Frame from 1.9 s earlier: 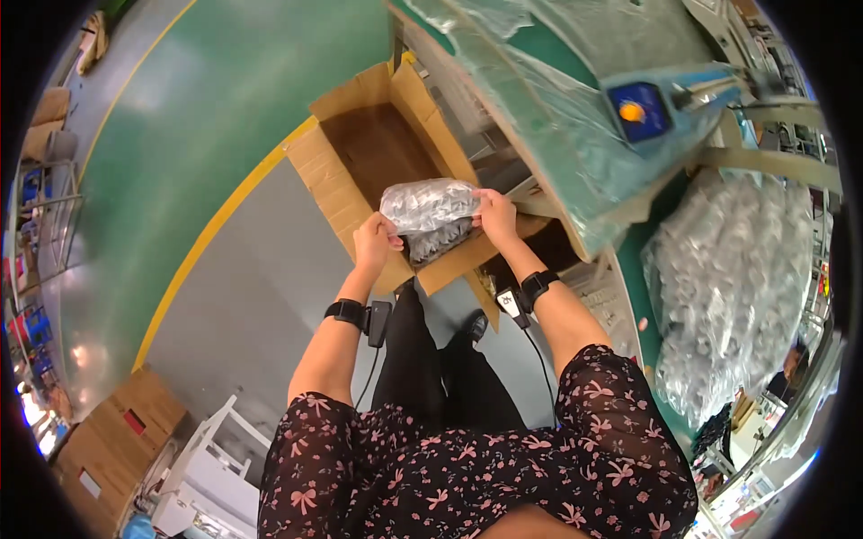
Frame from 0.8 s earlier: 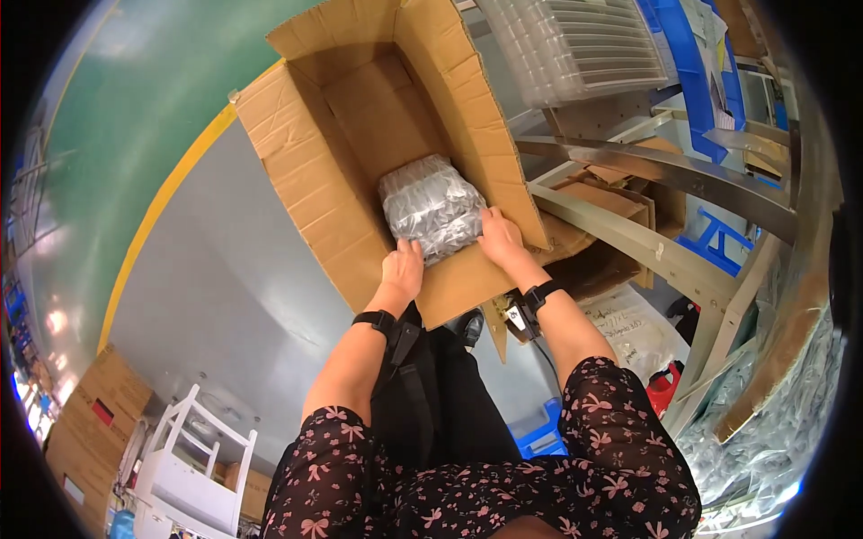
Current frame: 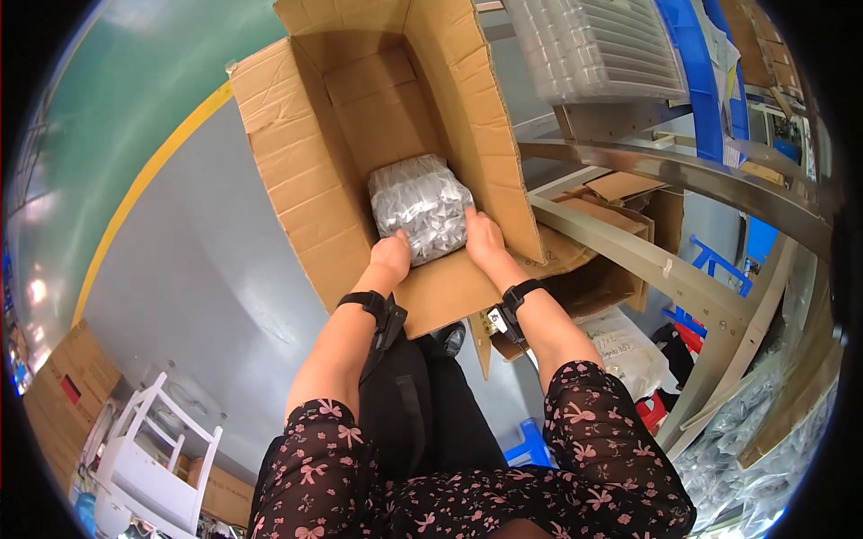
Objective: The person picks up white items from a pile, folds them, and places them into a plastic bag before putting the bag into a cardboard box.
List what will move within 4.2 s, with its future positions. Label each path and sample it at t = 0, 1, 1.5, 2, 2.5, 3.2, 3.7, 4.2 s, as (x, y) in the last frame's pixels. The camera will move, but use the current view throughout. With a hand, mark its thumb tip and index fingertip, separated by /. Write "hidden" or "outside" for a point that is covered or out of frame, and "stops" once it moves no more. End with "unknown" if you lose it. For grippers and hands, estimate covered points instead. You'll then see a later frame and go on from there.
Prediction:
clear bag packed with white items: (419, 206) (430, 217) (429, 217) (443, 226) stops
clear bag packed with white items: hidden hidden hidden hidden (719, 455) (725, 451) outside outside
left hand: (402, 243)/(397, 241) (404, 257)/(401, 257) (401, 258)/(397, 258) (424, 307)/(418, 298) (594, 486)/(604, 470) (712, 462)/(720, 448) unknown
right hand: (476, 227)/(472, 219) (487, 229)/(485, 228) (426, 227)/(421, 202) (451, 285)/(457, 269) (606, 502)/(610, 490) (671, 486)/(690, 482) outside outside

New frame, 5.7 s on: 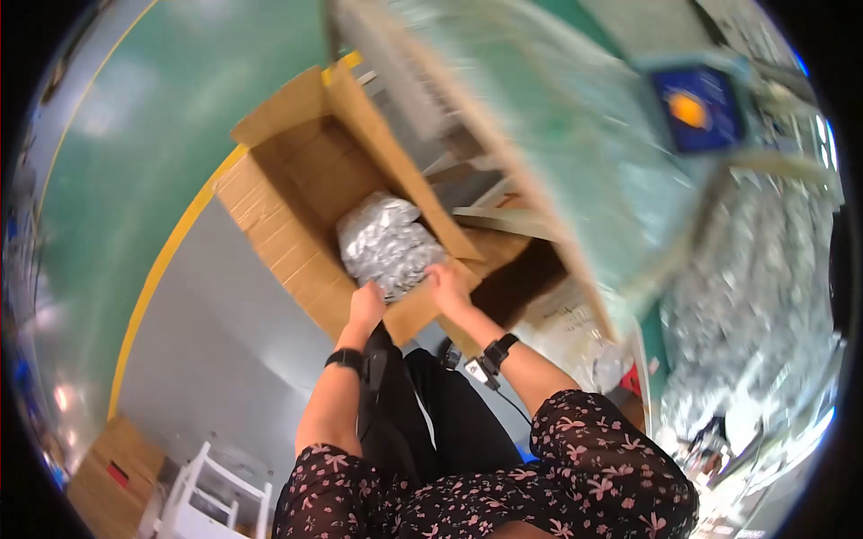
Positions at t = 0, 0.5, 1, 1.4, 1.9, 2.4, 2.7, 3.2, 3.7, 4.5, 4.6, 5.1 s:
clear bag packed with white items: (720, 378) (720, 378) (720, 378) (723, 371) (745, 462) outside (363, 282) (351, 215) stops
clear bag packed with white items: hidden hidden hidden hidden (698, 372) (698, 372) (698, 372) (698, 372) (698, 372) (698, 372) (698, 372) (704, 352)
left hand: (374, 295)/(375, 295) (558, 404)/(559, 392) (662, 361)/(667, 340) (684, 370)/(694, 361) (750, 446)/(756, 443) outside/(505, 536) (295, 328)/(314, 307) (336, 264)/(341, 251) (353, 274)/(355, 271) (635, 398)/(648, 361) (644, 363)/(659, 335) (637, 338)/(648, 318)
right hand: (428, 276)/(424, 274) (613, 426)/(623, 419) (665, 398)/(689, 390) (670, 400)/(687, 392) (736, 456)/(741, 444) (630, 462)/(615, 459) (462, 247)/(446, 243) (402, 200)/(394, 201) (409, 224)/(401, 217) (651, 417)/(670, 417) (650, 400)/(668, 398) (657, 392)/(671, 383)

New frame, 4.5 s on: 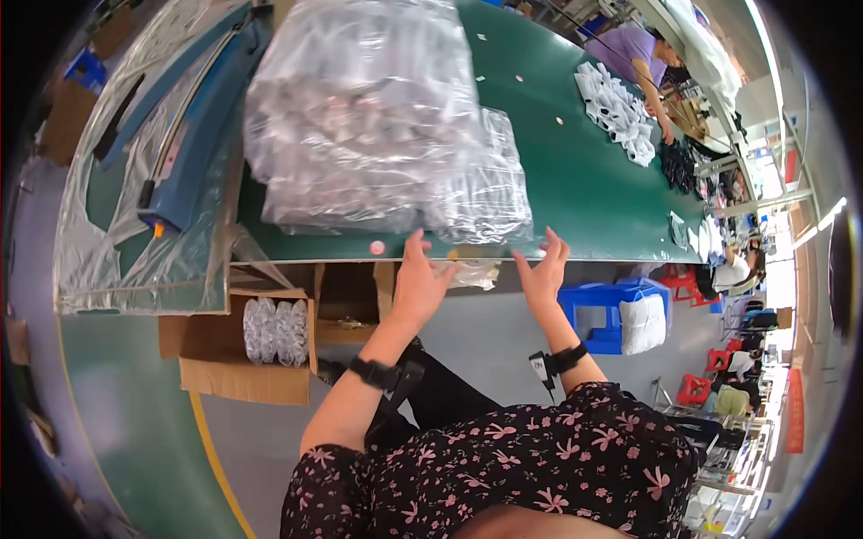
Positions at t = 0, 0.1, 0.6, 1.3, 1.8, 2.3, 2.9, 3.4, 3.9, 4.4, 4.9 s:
clear bag packed with white items: (485, 182) (485, 182) (475, 166) (477, 163) (479, 160) (475, 161) (551, 209) (281, 419) (207, 344) (238, 332) (230, 324)
left hand: (452, 264)/(424, 233) (440, 231)/(414, 208) (410, 226)/(402, 207) (419, 222)/(403, 213) (412, 224)/(403, 226) (410, 226)/(406, 224) (463, 230)/(495, 213) (267, 445)/(281, 430) (221, 373)/(224, 365) (261, 355)/(264, 352) (301, 385)/(302, 387)
right hand: (521, 250)/(540, 231) (514, 237)/(531, 217) (517, 224)/(519, 205) (482, 224)/(518, 193) (450, 219)/(493, 171) (500, 225)/(529, 195) (606, 217)/(602, 187) (376, 330)/(351, 338) (236, 297)/(231, 304) (254, 292)/(251, 298) (310, 339)/(309, 344)

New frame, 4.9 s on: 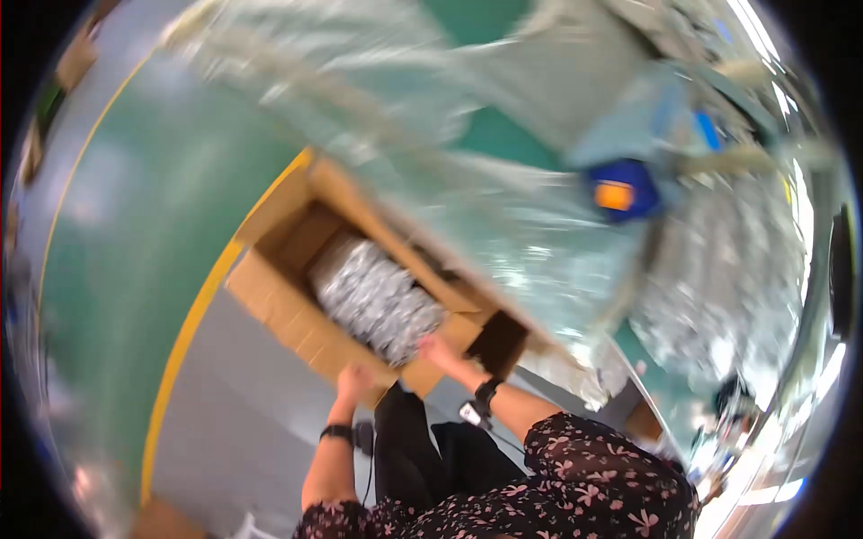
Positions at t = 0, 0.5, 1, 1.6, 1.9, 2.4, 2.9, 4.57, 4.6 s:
left hand: (361, 376)/(356, 377) (380, 414)/(374, 413) (601, 429)/(591, 424) (677, 423)/(672, 419) (680, 419)/(675, 415) (684, 422)/(680, 417) (817, 372)/(823, 367) (679, 431)/(680, 427) (676, 432)/(677, 428)
right hand: (416, 347)/(411, 350) (536, 438)/(530, 433) (604, 471)/(599, 469) (653, 454)/(650, 452) (687, 431)/(684, 429) (740, 409)/(739, 405) (738, 408)/(737, 405) (695, 386)/(692, 386) (694, 388)/(691, 389)

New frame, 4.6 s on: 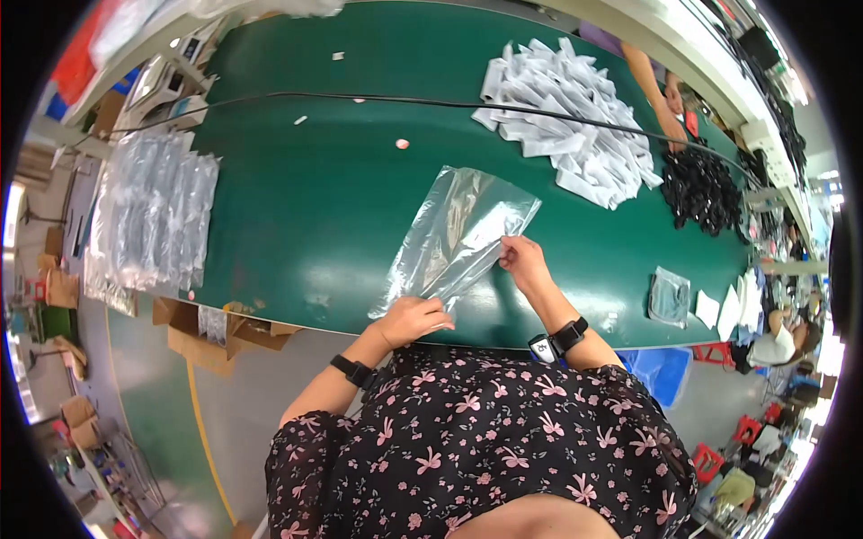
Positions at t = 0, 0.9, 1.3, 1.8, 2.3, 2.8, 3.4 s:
empty clear plastic bag: (456, 240) (418, 223) (466, 228) (482, 240) (502, 245) (434, 246) (421, 229)
left hand: (447, 327)/(443, 320) (443, 260)/(439, 270) (478, 252)/(475, 230) (518, 267)/(510, 262) (458, 241)/(457, 246) (455, 269)/(462, 261) (516, 307)/(518, 287)
right hand: (501, 236)/(500, 240) (492, 233)/(503, 217) (527, 253)/(521, 258) (512, 251)/(516, 266) (546, 263)/(548, 256) (516, 263)/(510, 250) (538, 233)/(553, 207)

